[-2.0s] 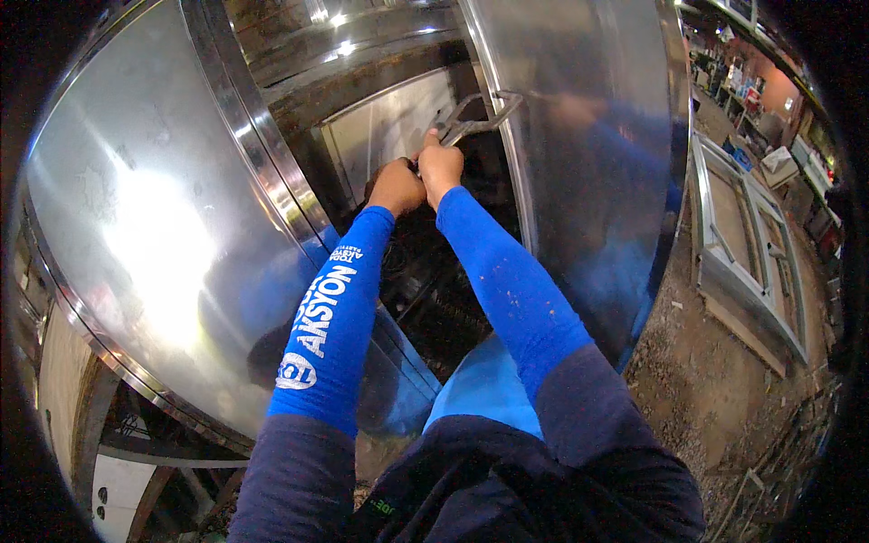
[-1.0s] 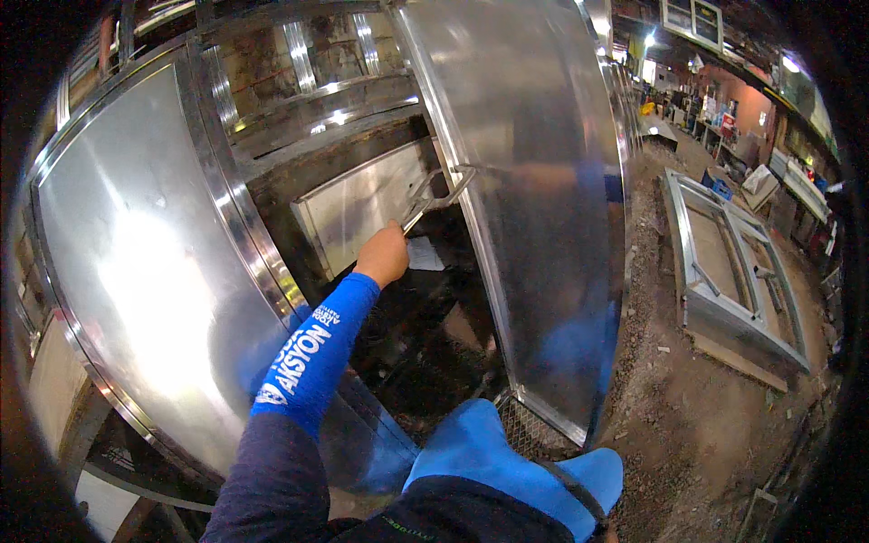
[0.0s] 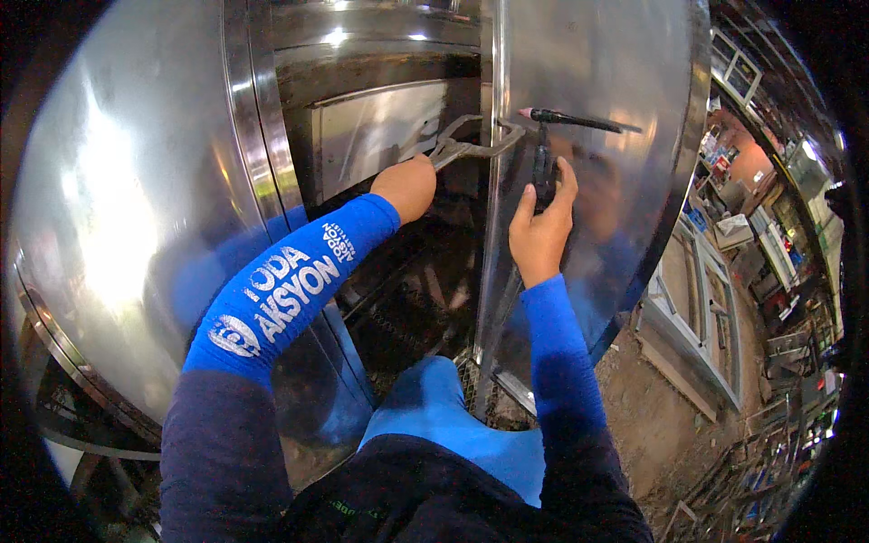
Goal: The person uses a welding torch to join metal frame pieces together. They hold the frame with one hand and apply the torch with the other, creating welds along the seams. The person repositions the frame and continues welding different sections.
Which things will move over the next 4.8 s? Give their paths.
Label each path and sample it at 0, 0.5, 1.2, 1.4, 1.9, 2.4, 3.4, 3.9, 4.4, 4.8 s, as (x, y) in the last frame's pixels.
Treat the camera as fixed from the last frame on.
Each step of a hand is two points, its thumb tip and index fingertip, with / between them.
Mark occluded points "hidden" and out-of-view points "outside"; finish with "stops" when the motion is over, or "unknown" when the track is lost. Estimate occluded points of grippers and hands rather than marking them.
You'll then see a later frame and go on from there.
metal locking C-clamp pliers: (449, 151) (447, 149) (450, 150) (450, 150) (447, 150) (447, 149) (450, 123) (439, 153) (446, 153) (451, 155)
black welding torch with pink nozzle: (543, 160) (515, 133) (505, 136) (504, 134) (511, 136) (603, 312) hidden hidden hidden hidden
left hand: (418, 185)/(416, 174) (415, 183)/(414, 173) (420, 183)/(417, 175) (423, 180)/(418, 173) (418, 183)/(414, 174) (415, 184)/(413, 173) (410, 177)/(389, 161) (380, 201)/(376, 193) (378, 197)/(382, 191) (385, 199)/(393, 189)
right hand: (535, 188)/(565, 162) (501, 153)/(535, 132) (484, 155)/(525, 135) (482, 155)/(525, 132) (490, 156)/(528, 141) (566, 339)/(586, 319) (562, 450)/(568, 458) (396, 166)/(391, 178) (401, 162)/(399, 165) (405, 169)/(408, 167)

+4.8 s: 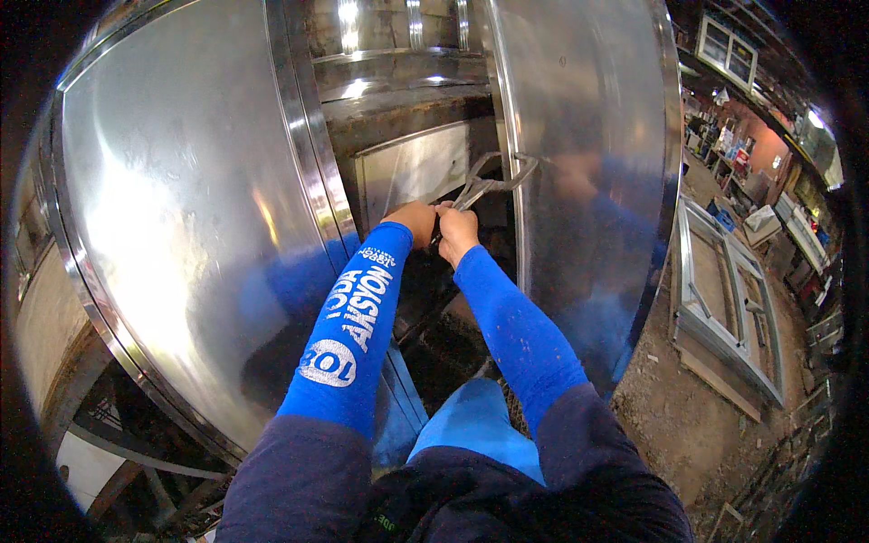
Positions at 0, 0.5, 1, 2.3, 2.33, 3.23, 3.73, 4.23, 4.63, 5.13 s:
metal locking C-clamp pliers: (474, 189) (472, 177) (465, 121) (461, 120) (459, 122) (464, 118) (471, 116) stops
black welding torch with pink nozzle: hidden hidden hidden hidden hidden (601, 169) (521, 79) (514, 84) stops
left hand: (419, 233)/(425, 224) (410, 206)/(407, 203) (426, 194)/(428, 178) (435, 170)/(441, 130) (433, 169)/(440, 130) (444, 162)/(446, 126) stops
right hand: (434, 205)/(437, 203) (432, 189)/(431, 191) (434, 128)/(423, 143) (600, 489)/(606, 489) (597, 492)/(601, 492) (596, 209)/(629, 172) (520, 107)/(540, 80) (503, 116)/(533, 85) (466, 121)/(533, 89) (464, 120)/(533, 89)

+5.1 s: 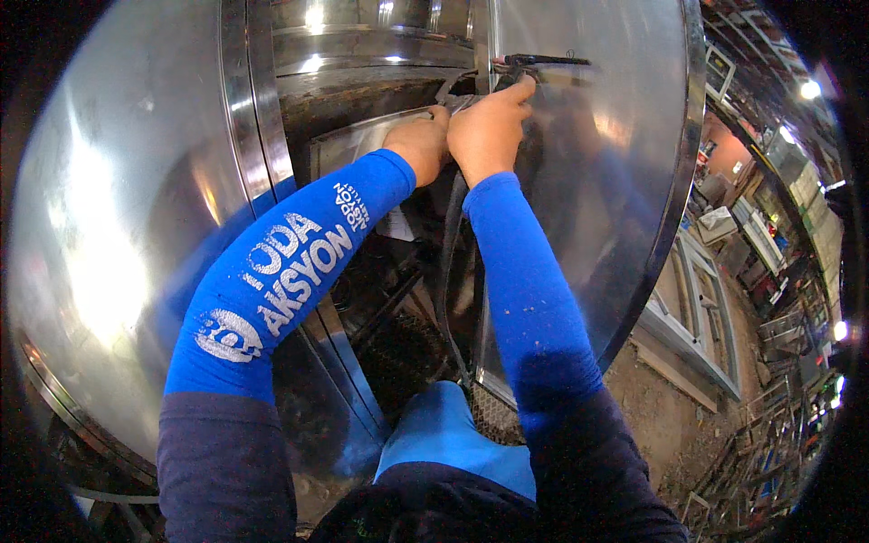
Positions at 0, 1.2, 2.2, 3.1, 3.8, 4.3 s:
black welding torch with pink nozzle: (511, 77) (512, 77) (517, 79) (546, 111) (511, 65) (512, 70)
left hand: (427, 157)/(433, 112) (437, 150)/(438, 111) (437, 154)/(443, 111) (436, 157)/(431, 122) (430, 118)/(422, 154) (433, 122)/(420, 156)
right hand: (452, 110)/(539, 85) (456, 110)/(535, 83) (460, 113)/(534, 80) (525, 125)/(552, 123) (494, 86)/(517, 81) (491, 88)/(509, 82)

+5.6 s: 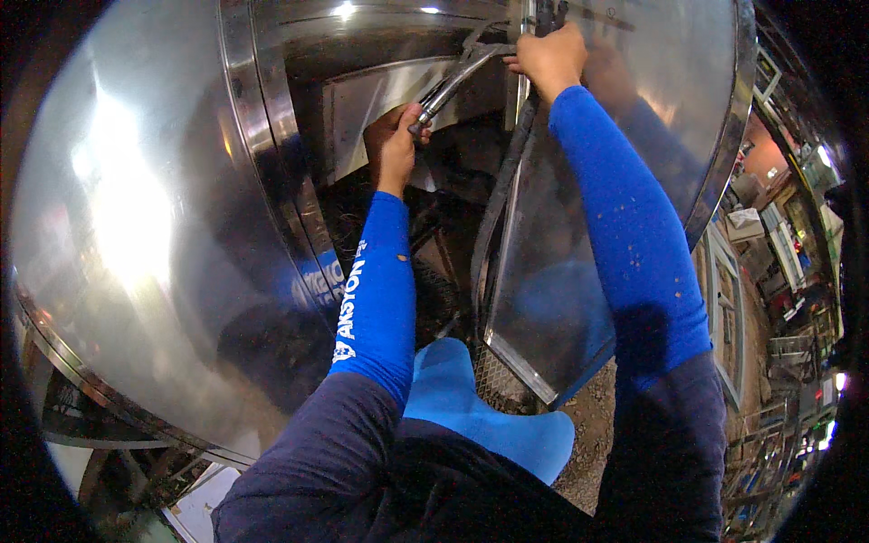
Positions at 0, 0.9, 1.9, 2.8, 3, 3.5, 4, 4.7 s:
metal locking C-clamp pliers: (468, 64) (487, 164) (470, 209) (463, 198) (462, 197) (461, 193) (462, 196) (465, 201)
black welding torch with pink nozzle: (549, 16) (567, 135) (496, 364) (499, 371) (498, 371) (497, 371) (500, 373) (540, 253)
left hand: (415, 106)/(422, 108) (478, 216)/(453, 157) (449, 234)/(447, 201) (442, 228)/(444, 201) (442, 224)/(439, 199) (444, 223)/(438, 206) (447, 224)/(438, 207) (446, 231)/(440, 211)
right hand: (528, 37)/(542, 35) (538, 149)/(559, 142) (477, 365)/(485, 365) (481, 379)/(490, 376) (481, 378)/(489, 374) (479, 378)/(488, 372) (481, 378)/(489, 375) (521, 278)/(556, 259)

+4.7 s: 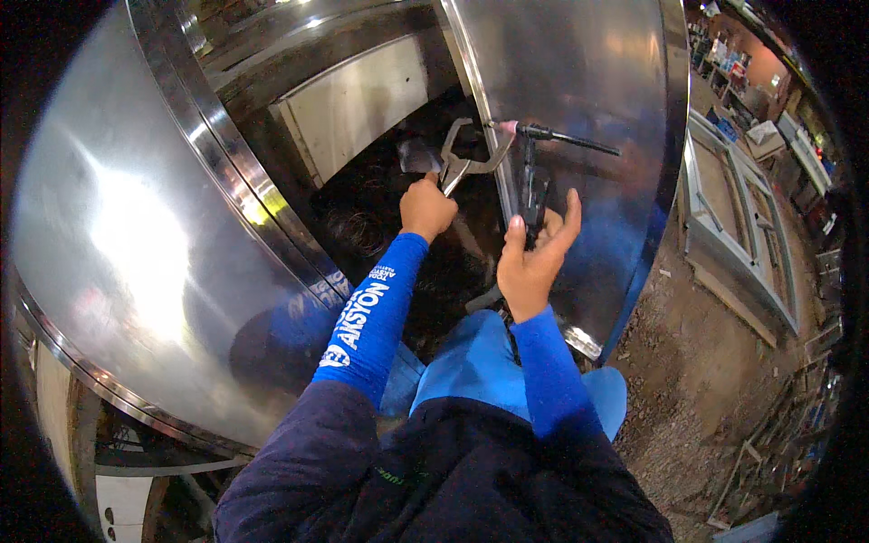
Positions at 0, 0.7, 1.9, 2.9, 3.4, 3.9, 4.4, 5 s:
metal locking C-clamp pliers: (456, 167) (460, 167) (460, 168) (460, 169) (460, 170) (453, 171) (456, 205) (456, 201)
black welding torch with pink nozzle: (531, 193) (497, 158) (494, 159) (493, 157) (509, 178) (537, 307) (530, 300) (525, 270)
left hand: (444, 200)/(434, 183) (469, 191)/(438, 186) (470, 191)/(439, 186) (470, 191)/(440, 184) (452, 200)/(439, 186) (445, 202)/(433, 189) (445, 232)/(437, 218) (449, 224)/(437, 214)
right hand: (517, 223)/(551, 196) (479, 184)/(514, 157) (476, 186)/(508, 156) (474, 185)/(508, 155) (491, 204)/(529, 182) (525, 325)/(556, 307) (519, 319)/(547, 300) (509, 294)/(544, 274)

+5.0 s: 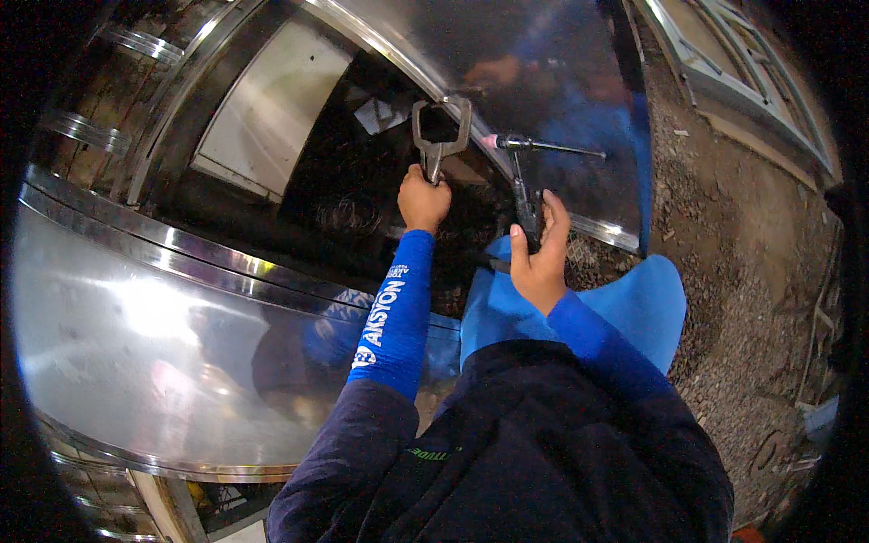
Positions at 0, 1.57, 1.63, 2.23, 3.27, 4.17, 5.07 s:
metal locking C-clamp pliers: (433, 152) (441, 155) (441, 157) (441, 155) (463, 208) stops
black welding torch with pink nozzle: (524, 198) (468, 137) (467, 139) (471, 144) (528, 228) (493, 195) (484, 196)
left hand: (438, 177)/(422, 172) (459, 175)/(428, 182) (460, 175)/(429, 183) (447, 181)/(429, 178) (457, 233)/(445, 223) (471, 222)/(446, 222) (470, 214)/(447, 221)
right hand: (518, 228)/(546, 193) (453, 179)/(468, 142) (453, 179)/(468, 142) (464, 175)/(487, 142) (521, 254)/(546, 224) (479, 219)/(507, 193) (458, 216)/(499, 191)

